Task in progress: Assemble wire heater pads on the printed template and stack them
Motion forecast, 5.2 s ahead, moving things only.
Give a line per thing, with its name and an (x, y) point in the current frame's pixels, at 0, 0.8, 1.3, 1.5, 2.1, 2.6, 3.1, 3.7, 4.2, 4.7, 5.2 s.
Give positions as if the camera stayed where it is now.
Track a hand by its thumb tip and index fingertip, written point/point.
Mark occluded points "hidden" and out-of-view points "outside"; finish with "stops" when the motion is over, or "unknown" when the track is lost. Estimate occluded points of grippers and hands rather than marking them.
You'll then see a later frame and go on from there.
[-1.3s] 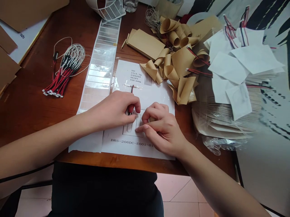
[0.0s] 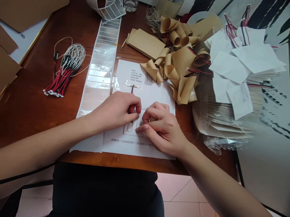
roll strip of silver foil stickers: (102, 62) (102, 62) (102, 62) (101, 58) (102, 58) (115, 49) (111, 47) (113, 49) stops
heater wire with red-black lead: (132, 112) (134, 95) stops
left hand: (133, 115)/(136, 116) (137, 106)/(139, 106) (94, 87)/(91, 74) (92, 125)/(89, 108) (84, 116)/(88, 112) (99, 117)/(96, 107) (96, 114)/(96, 105) (94, 117)/(98, 113) (92, 120)/(98, 120) (94, 118)/(96, 108) (93, 118)/(99, 113)
right hand: (144, 123)/(151, 140) (143, 116)/(144, 131) (153, 108)/(145, 120) (151, 108)/(144, 119) (137, 114)/(131, 119) (97, 111)/(106, 108) (103, 121)/(106, 111) (98, 122)/(99, 119) (93, 124)/(97, 125) (97, 122)/(98, 116) (92, 124)/(100, 114)

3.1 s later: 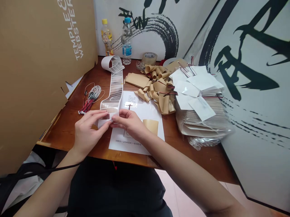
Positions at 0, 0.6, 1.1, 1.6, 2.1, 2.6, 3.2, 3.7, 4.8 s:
small silver foil sticker: hidden hidden hidden hidden hidden hidden (102, 122) (105, 125) (96, 112)
left hand: (108, 119)/(109, 114) (107, 120)/(109, 118) (106, 123)/(109, 122) (107, 122)/(108, 116) (107, 122)/(110, 118) (105, 120)/(105, 122) (104, 123)/(104, 122) (105, 123)/(104, 126) (96, 111)/(95, 112)
right hand: (111, 117)/(113, 117) (109, 119)/(110, 122) (107, 120)/(109, 125) (109, 120)/(109, 120) (107, 121)/(110, 119) (105, 121)/(110, 122) (104, 121)/(109, 123) (103, 125)/(107, 122) (101, 119)/(114, 118)

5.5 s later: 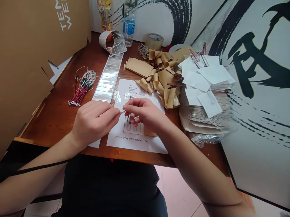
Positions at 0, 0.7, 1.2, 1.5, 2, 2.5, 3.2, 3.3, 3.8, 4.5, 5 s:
small silver foil sticker: (122, 112) (133, 109) (129, 115) (130, 115) (130, 113) (131, 113) (128, 121) stops
left hand: (118, 111)/(117, 115) (132, 112)/(131, 115) (126, 117)/(126, 121) (128, 117)/(125, 122) (127, 115)/(129, 118) (128, 118)/(129, 119) (126, 125)/(124, 125) (126, 125)/(125, 125) (126, 124)/(127, 124) (122, 122)/(128, 124) (120, 123)/(129, 124)
right hand: (118, 109)/(125, 111) (132, 109)/(137, 104) (127, 113)/(133, 109) (128, 114)/(130, 107) (126, 114)/(132, 114) (129, 109)/(133, 114) (129, 118)/(128, 121) (130, 117)/(129, 121) (130, 118)/(128, 122) (128, 120)/(129, 122) (130, 109)/(132, 110)

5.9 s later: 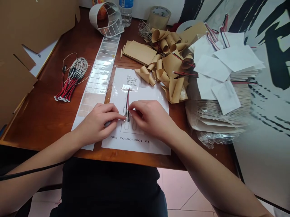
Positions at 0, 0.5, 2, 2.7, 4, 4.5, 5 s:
right hand: (132, 111)/(129, 114) (134, 112)/(128, 114) (134, 119)/(128, 126) (133, 122)/(129, 127) (141, 109)/(134, 115) stops

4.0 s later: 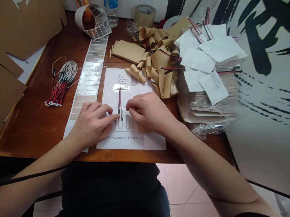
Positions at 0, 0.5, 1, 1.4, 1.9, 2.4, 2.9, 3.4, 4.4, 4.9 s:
brown backing paper: (144, 128) (144, 128) (144, 128) (144, 128) (144, 128) (144, 128) (144, 128) (144, 128) (140, 119) (148, 119)
left hand: (111, 118)/(118, 117) (110, 117)/(116, 117) (110, 117)/(116, 119) (110, 116)/(116, 117) (112, 118)/(117, 119) (112, 119)/(117, 120) (113, 119)/(116, 121) (112, 119)/(117, 121) (120, 111)/(126, 106) (128, 107)/(132, 100)
right hand: (132, 108)/(127, 114) (131, 108)/(126, 114) (132, 108)/(127, 115) (131, 109)/(127, 115) (131, 109)/(126, 115) (131, 109)/(126, 115) (131, 109)/(127, 115) (137, 97)/(129, 102) (143, 110)/(131, 114) (134, 109)/(145, 107)

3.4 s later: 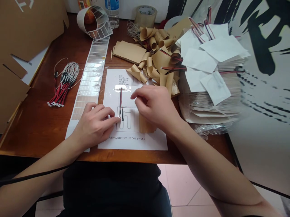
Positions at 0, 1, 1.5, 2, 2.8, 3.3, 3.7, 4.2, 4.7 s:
brown backing paper: (146, 125) (141, 119) (149, 119) (225, 64) (164, 86) stops
white adhesive heater pad: (135, 121) (135, 121) (135, 121) (135, 121) (134, 120) (133, 120) (128, 119) (124, 117) (123, 119)
left hand: (113, 119)/(118, 121) (121, 111)/(127, 106) (129, 107)/(133, 101) (121, 104)/(131, 101) (123, 116)/(126, 100) (121, 103)/(125, 96) (122, 103)/(124, 99) (124, 106)/(122, 105) (116, 107)/(118, 110)
right hand: (138, 98)/(130, 102) (144, 110)/(132, 114) (135, 109)/(146, 108) (218, 38)/(192, 47) (141, 108)/(143, 108) (142, 101)/(149, 110) (135, 101)/(132, 106) (123, 108)/(125, 106) (116, 134)/(119, 115)

